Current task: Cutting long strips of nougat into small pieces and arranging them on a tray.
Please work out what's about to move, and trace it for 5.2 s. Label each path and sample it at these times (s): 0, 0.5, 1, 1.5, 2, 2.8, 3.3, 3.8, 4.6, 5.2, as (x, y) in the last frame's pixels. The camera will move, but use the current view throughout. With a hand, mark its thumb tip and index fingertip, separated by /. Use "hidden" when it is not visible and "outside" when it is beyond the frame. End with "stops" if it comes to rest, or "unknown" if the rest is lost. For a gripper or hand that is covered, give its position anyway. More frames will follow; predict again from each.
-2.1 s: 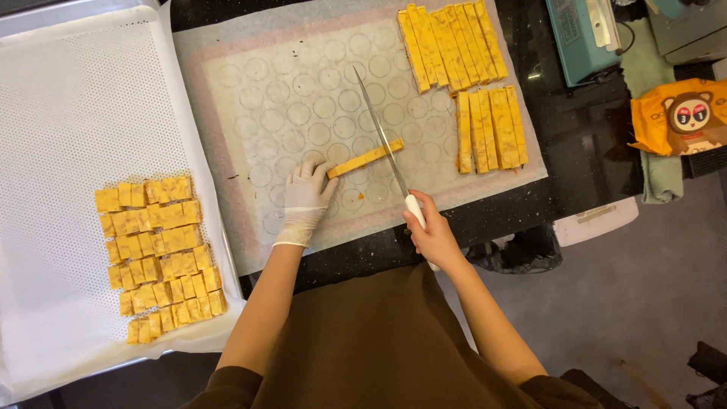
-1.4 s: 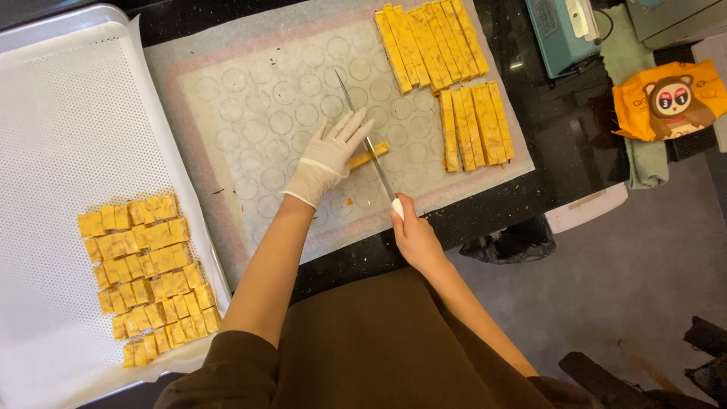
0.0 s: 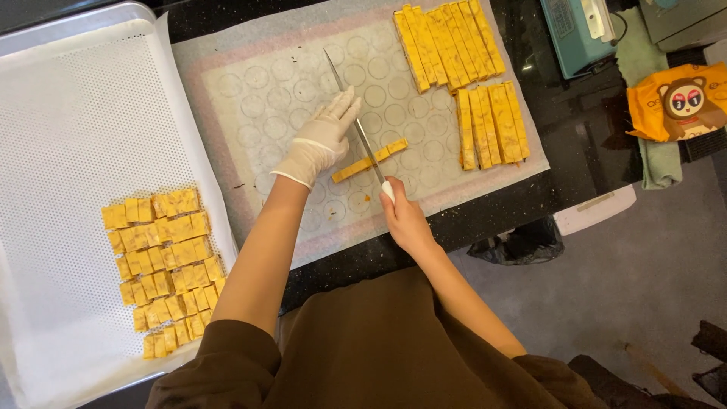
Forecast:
long knife with white handle: (367, 148) (364, 143) (364, 140) (345, 143) (343, 147) (358, 152) (422, 162) (437, 166) (444, 171) (441, 176)
yellow nougat strip: (369, 161) (369, 161) (369, 161) (369, 161) (369, 161) (369, 161) (368, 156) (364, 148) (370, 139) (397, 139)
left hand: (340, 141)/(361, 101) (336, 136)/(358, 98) (335, 128)/(353, 90) (320, 128)/(335, 85) (317, 134)/(333, 92) (339, 175)/(334, 128) (356, 160)/(348, 144) (352, 160)/(344, 136) (373, 153)/(354, 125) (405, 162)/(385, 121)
right hand: (381, 195)/(385, 180) (379, 190)/(382, 176) (377, 186)/(380, 173) (361, 191)/(364, 177) (355, 193)/(360, 179) (373, 193)/(372, 183) (434, 212)/(427, 199) (447, 214)/(442, 201) stops

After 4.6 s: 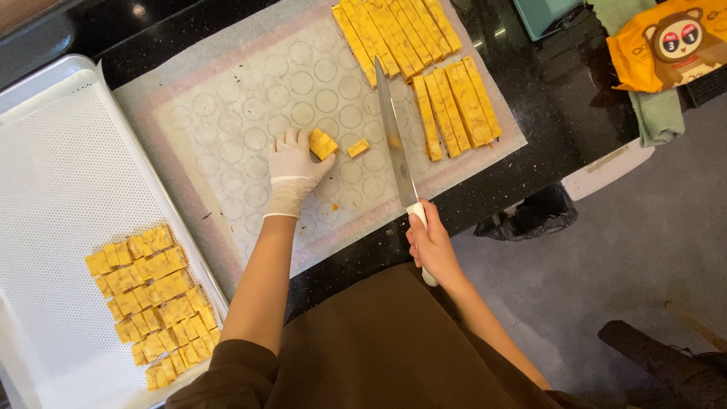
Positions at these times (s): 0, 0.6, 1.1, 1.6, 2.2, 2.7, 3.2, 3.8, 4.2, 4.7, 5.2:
long knife with white handle: (401, 170) (400, 175) (375, 164) (374, 164) (384, 169) (454, 178) (441, 184) (376, 171) (369, 172) (364, 167) (360, 156)
yellow nougat strip: (328, 145) (354, 141) (284, 185) (121, 218) (127, 223) (132, 227) stops
yellow nougat strip: (356, 47) (356, 47) (356, 47) (356, 47) (356, 47) (349, 45) (316, 80) (351, 168) stops
left hand: (335, 158)/(311, 134) (368, 163)/(341, 125) (303, 194)/(271, 178) (154, 205)/(103, 225) (158, 171)/(90, 173) (386, 93)/(366, 52) (306, 121)/(317, 89) (330, 197)/(320, 172) (332, 196)/(323, 181) (330, 196)/(322, 182) (334, 172)/(348, 124)
right hand: (415, 216)/(412, 203) (412, 215)/(411, 204) (395, 211)/(403, 192) (391, 207)/(403, 190) (397, 209)/(399, 196) (458, 240)/(458, 221) (449, 243)/(449, 224) (394, 218)/(396, 201) (388, 216)/(392, 200) (383, 209)/(386, 193) (380, 199)/(384, 184)

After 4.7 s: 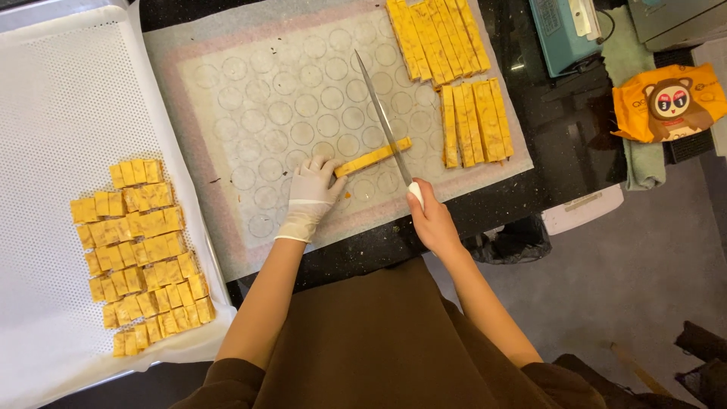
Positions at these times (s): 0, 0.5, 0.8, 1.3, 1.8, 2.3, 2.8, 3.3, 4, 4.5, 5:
long knife with white handle: (396, 153) (394, 142) (395, 143) (395, 142) (391, 137) (372, 144) (369, 143) (361, 129) (349, 146) (345, 145) (352, 163)
left hand: (345, 181)/(339, 166) (358, 156)/(383, 111) (352, 148)/(393, 115) (349, 149)/(390, 113) (348, 133)/(387, 102) (335, 140)/(368, 106) (334, 145)/(364, 104) (331, 126)/(358, 83) (320, 146)/(346, 104) (325, 153)/(338, 105) (340, 175)/(316, 135)
right hand: (409, 195)/(411, 183) (407, 185)/(409, 174) (408, 184)/(409, 173) (404, 183)/(406, 173) (403, 183)/(404, 170) (386, 190)/(388, 177) (380, 186)/(383, 174) (370, 174)/(374, 164) (358, 191)/(362, 180) (354, 186)/(359, 175) (362, 205)/(365, 191)

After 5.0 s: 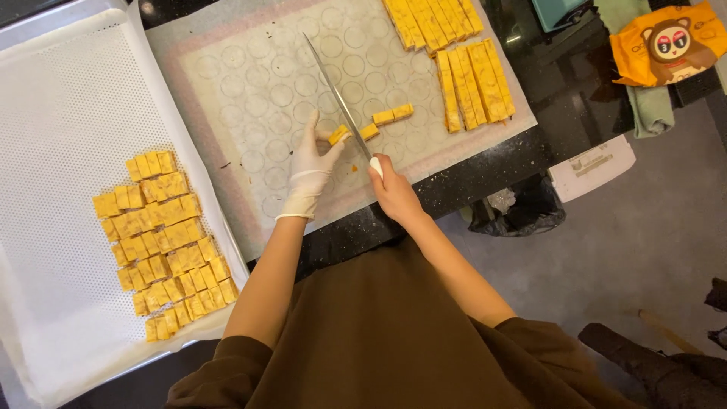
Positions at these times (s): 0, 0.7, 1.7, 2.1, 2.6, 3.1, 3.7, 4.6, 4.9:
long knife with white handle: (354, 130) (353, 132) (354, 131) (349, 145) (349, 160) (365, 155) (364, 152) stops
yellow nougat strip: (363, 128) (297, 54) (280, 66) (322, 71) (365, 125) (372, 126) (379, 110) (380, 100) (376, 107)
left hand: (344, 147)/(317, 111) (306, 76)/(250, 30) (291, 85)/(238, 23) (330, 94)/(306, 43) (347, 131)/(351, 113) (362, 150)/(353, 123) (376, 114)/(367, 90) (377, 113)/(364, 80) (377, 111)/(353, 89)
right hand: (368, 170)/(370, 158) (373, 171)/(373, 161) (372, 170)/(373, 160) (368, 186)/(371, 169) (374, 199)/(373, 177) (387, 185)/(380, 165) stops

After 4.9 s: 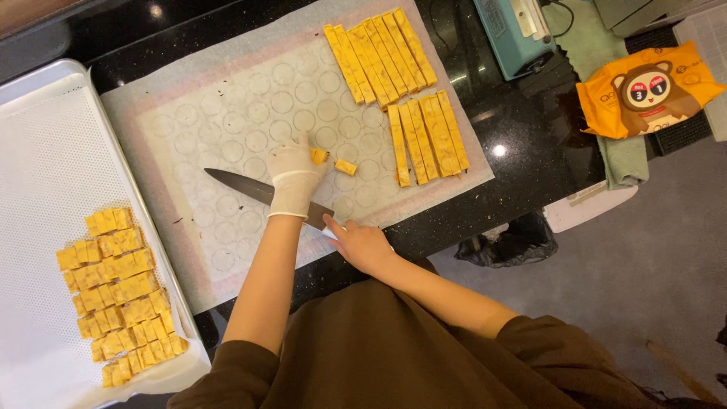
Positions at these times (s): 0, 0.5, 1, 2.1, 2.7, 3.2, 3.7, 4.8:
long knife with white handle: (301, 209) (297, 207) (299, 208) (299, 209) (300, 207) (314, 222) (401, 208) (336, 210)
yellow nougat strip: (325, 159) (349, 168) (351, 166) (353, 168) hidden hidden (297, 149) (289, 177)
left hand: (329, 162)/(305, 140) (344, 167)/(334, 165) (347, 181)/(335, 167) (370, 173)/(319, 156) (363, 166)/(342, 119) (364, 162)/(322, 118) (307, 161)/(281, 121) (307, 192)/(261, 146)
right hand: (333, 240)/(327, 218) (332, 239)/(333, 225) (337, 240)/(345, 237) (343, 239)/(350, 244) (349, 240)/(350, 236) (356, 253)/(347, 226) (426, 243)/(424, 223) (361, 242)/(357, 223)

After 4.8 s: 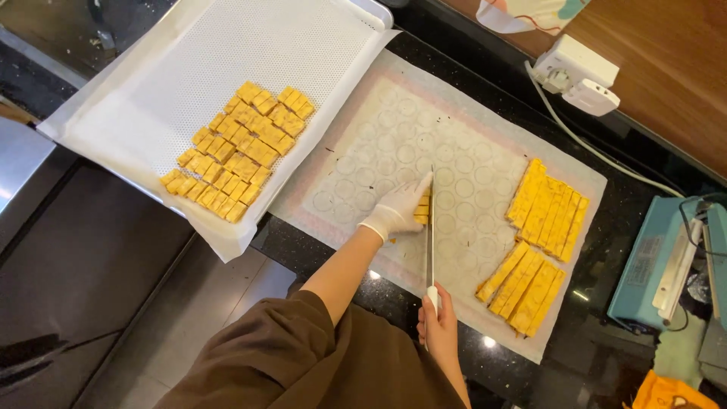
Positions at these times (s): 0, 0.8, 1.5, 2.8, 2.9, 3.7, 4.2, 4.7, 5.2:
long knife with white handle: (432, 259) (430, 259) (417, 254) (418, 257) (422, 258) (562, 343) (557, 324) (480, 285) (433, 244)
yellow nougat strip: (423, 206) (394, 211) (388, 156) (270, 77) (273, 76) (267, 78) stops
yellow nougat strip: (502, 272) (502, 272) (502, 272) (502, 272) (502, 272) (505, 265) (487, 260) (418, 209) (407, 203)
left hand: (420, 226)/(432, 171) (386, 228)/(403, 174) (394, 175)/(376, 114) (283, 84)/(283, 76) (285, 87)/(282, 80) (487, 313)/(501, 278) (465, 283)/(483, 269) (388, 207)/(393, 205) (384, 204)/(391, 189)
right hand: (428, 297)/(432, 282) (407, 295)/(415, 285) (385, 280)/(409, 277) (394, 285)/(413, 278) (396, 286)/(415, 278) (509, 382)/(530, 373) (529, 378)/(543, 360) (463, 327)/(469, 310) (417, 284)/(426, 272)

